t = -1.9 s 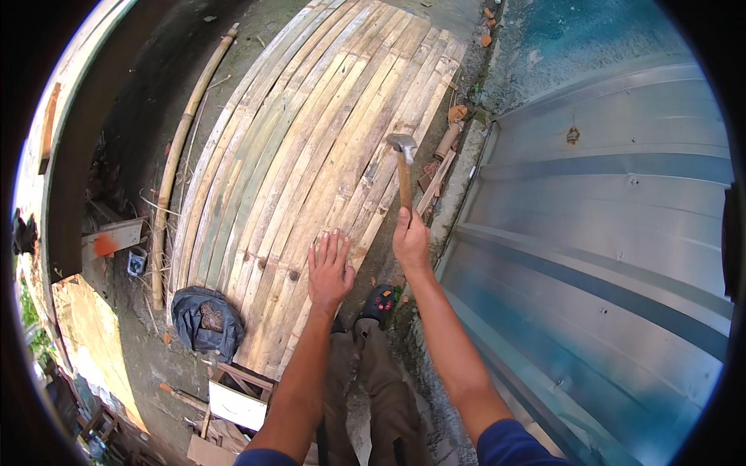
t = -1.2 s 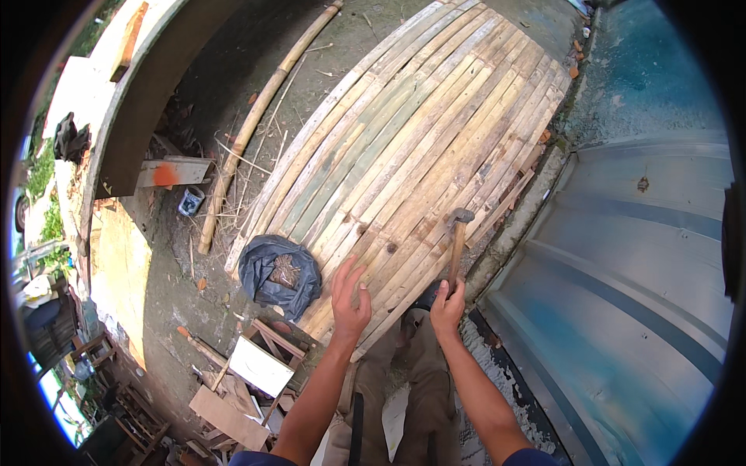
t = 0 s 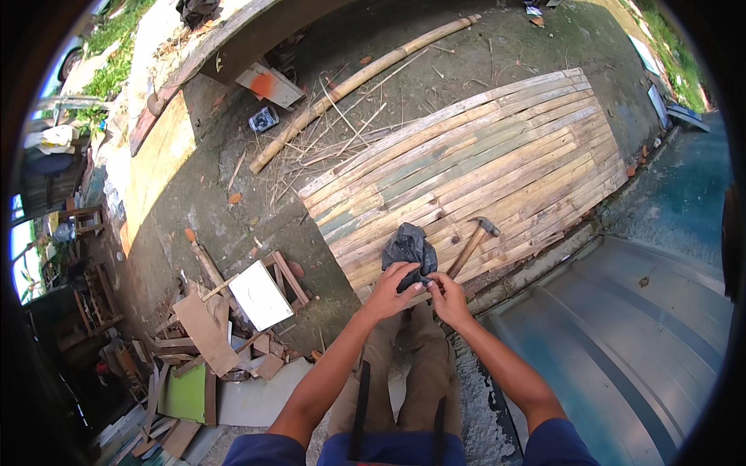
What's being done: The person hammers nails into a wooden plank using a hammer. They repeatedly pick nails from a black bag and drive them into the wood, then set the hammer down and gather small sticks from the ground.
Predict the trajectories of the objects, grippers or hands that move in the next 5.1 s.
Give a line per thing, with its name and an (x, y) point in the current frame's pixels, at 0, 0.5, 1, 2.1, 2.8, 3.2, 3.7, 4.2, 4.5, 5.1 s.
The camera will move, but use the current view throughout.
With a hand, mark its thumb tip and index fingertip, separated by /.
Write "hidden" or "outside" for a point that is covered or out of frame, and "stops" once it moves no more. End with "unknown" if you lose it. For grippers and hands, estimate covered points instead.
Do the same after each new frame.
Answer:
claw hammer with wooden handle: (471, 245) (467, 243) (466, 247) (222, 16) (216, 30) stops
black plastic bag of nails: (409, 254) (398, 245) (367, 222) (145, 62) stops
left hand: (413, 285)/(414, 264) (397, 266)/(392, 247) (358, 227)/(362, 216) (159, 139)/(161, 131) (219, 218)/(226, 214) (237, 215)/(244, 211) (262, 192)/(265, 192) (295, 181)/(298, 177) (255, 172)/(260, 164) (172, 99)/(161, 82)
right hand: (429, 281)/(427, 276) (447, 266)/(472, 260) (447, 264)/(453, 271) (230, 37)/(248, 25) (311, 274)/(328, 267) (317, 222)/(339, 209) (313, 220)/(341, 214) (319, 216)/(338, 204) (323, 209)/(343, 200) (268, 184)/(284, 169)

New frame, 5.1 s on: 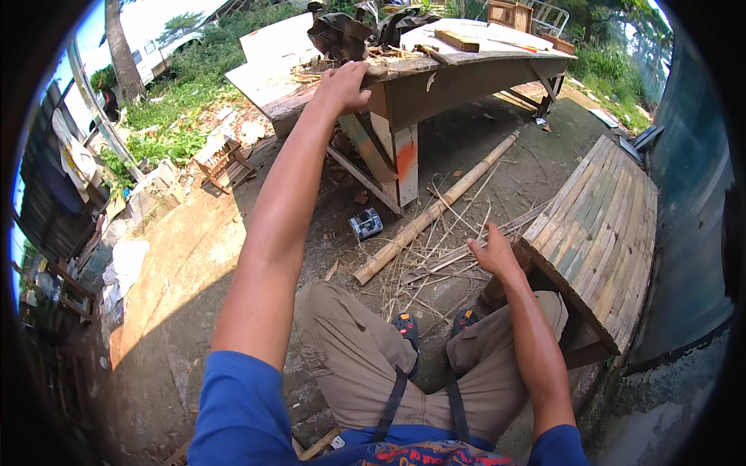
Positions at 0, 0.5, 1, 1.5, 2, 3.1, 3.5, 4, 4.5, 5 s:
machete with wooden handle: (350, 75) (359, 79) (455, 260) (466, 307) (468, 295) (446, 315) (428, 314) (440, 302) (446, 311) (448, 307)
split bamboo slat: (476, 245) (476, 245) (476, 245) (476, 245) (476, 245) (463, 232) (451, 248) (460, 264) (456, 278) (454, 279)
left hand: (364, 90)/(362, 62) (371, 92)/(373, 71) (449, 284)/(465, 270) (428, 288)/(433, 272) (406, 287)/(402, 275) (375, 263)/(380, 250) (364, 298)/(363, 270) (385, 314)/(375, 298) (329, 308)/(332, 297) (375, 300)/(366, 286)
right hand: (468, 239)/(483, 222) (472, 231)/(488, 212) (480, 246)/(447, 256) (469, 299)/(460, 304) (448, 314)/(449, 314) (426, 332)/(419, 335) (411, 328)/(405, 333) (416, 294)/(415, 301) (426, 293)/(425, 295) (425, 292)/(424, 295)

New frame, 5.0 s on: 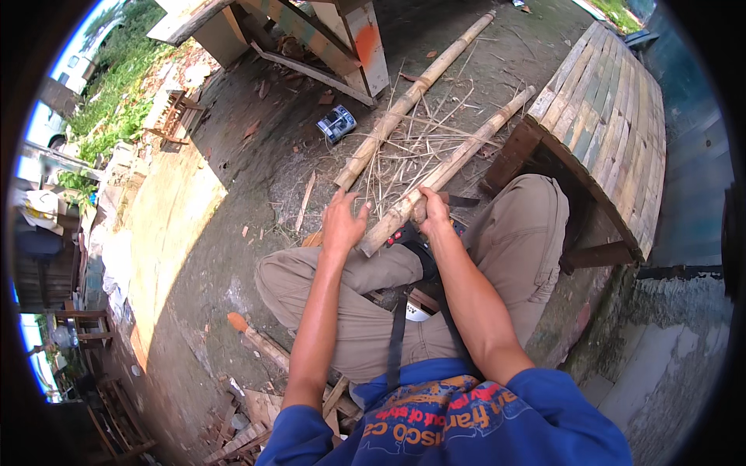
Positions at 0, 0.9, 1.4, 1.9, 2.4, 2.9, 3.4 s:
machete with wooden handle: (450, 200) (438, 181) (443, 187) (446, 171) (421, 212) (413, 216) (411, 216)
split bamboo slat: (450, 167) (427, 149) (427, 177) (412, 169) (388, 128) (384, 131) (372, 137)
left hand: (364, 208)/(351, 193) (337, 218)/(325, 207) (329, 206)/(322, 210) (297, 229)/(322, 210) (258, 185)/(288, 171) (266, 177)/(282, 171) (254, 187)/(273, 168)
right hand: (420, 186)/(420, 189) (404, 185)/(409, 189) (410, 184)/(403, 182) (409, 170)/(404, 169) (388, 258)/(401, 237) (424, 278)/(438, 237) (435, 274)/(446, 235)

